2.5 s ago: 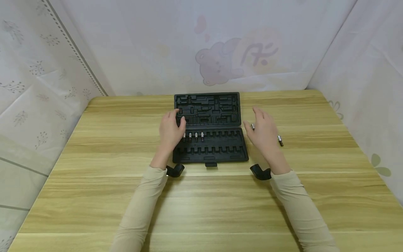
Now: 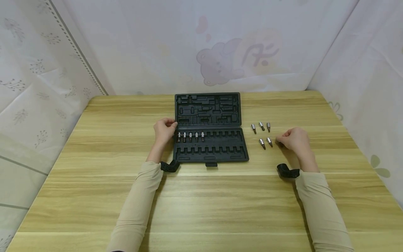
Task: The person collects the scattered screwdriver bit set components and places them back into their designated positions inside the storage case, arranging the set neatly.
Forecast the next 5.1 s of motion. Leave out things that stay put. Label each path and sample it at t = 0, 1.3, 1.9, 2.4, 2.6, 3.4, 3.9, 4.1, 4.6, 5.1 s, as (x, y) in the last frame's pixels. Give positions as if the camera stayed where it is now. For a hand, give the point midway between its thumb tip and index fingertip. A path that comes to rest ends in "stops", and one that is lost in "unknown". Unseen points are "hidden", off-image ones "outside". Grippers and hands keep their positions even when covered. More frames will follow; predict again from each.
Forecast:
silver socket bit with black tip: (279, 141) (258, 137) (246, 136) hidden hidden hidden (209, 135) stops
right hand: (287, 142) (265, 134) (252, 132) (245, 132) (240, 132) (222, 134) (217, 134) (217, 135) (217, 134) (219, 127)

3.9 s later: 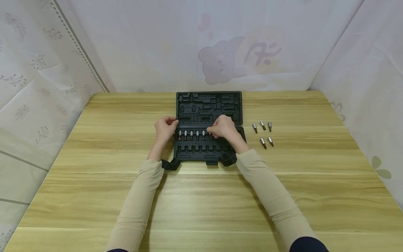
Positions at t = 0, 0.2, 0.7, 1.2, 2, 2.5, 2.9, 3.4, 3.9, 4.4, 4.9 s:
right hand: (218, 133) (218, 134) (218, 133) (220, 126) (220, 130) (218, 130) (218, 132) (223, 127) (232, 126) (243, 125) (254, 126)

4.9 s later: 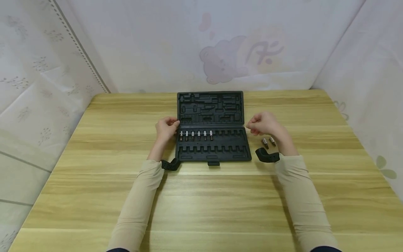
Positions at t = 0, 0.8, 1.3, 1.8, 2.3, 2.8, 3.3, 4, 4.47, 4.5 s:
silver socket bit with black tip: (273, 141) (273, 141) (273, 141) (272, 142) (274, 144) (273, 143) (267, 137) (250, 136) (241, 134) (241, 134)
right hand: (256, 126) (276, 133) (280, 137) (281, 140) (282, 144) (281, 143) (275, 136) (258, 134) (249, 133) (248, 133)

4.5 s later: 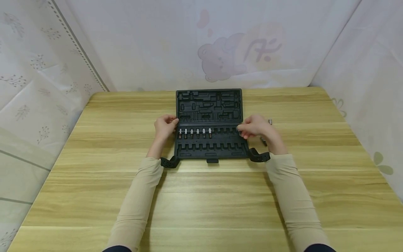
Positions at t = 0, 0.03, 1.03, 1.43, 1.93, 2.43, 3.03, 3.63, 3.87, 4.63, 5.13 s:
silver socket bit with black tip: (240, 132) (239, 132) (219, 133) stops
right hand: (247, 131) (247, 131) (225, 132) (226, 131) (226, 131) (226, 131) (233, 131) (246, 130) (252, 130) (271, 135) (272, 140)

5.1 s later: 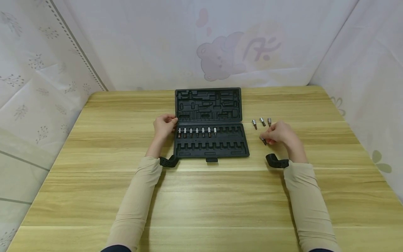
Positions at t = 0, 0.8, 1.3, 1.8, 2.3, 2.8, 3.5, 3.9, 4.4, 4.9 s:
silver socket bit with black tip: (263, 140) (263, 140) (257, 136) (248, 134) (237, 132) (226, 130) (220, 131) stops
right hand: (271, 139) (271, 138) (265, 135) (256, 132) (245, 130) (234, 129) (229, 129) (231, 129) (230, 124) (231, 131)

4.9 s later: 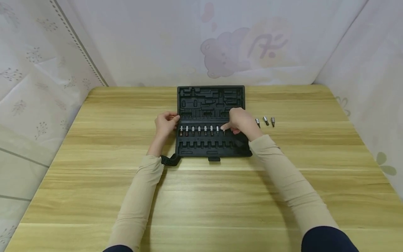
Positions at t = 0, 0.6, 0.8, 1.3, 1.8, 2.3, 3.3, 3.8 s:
right hand: (234, 130) (234, 131) (234, 128) (243, 120) (257, 117) (269, 116) (282, 121) (282, 123)

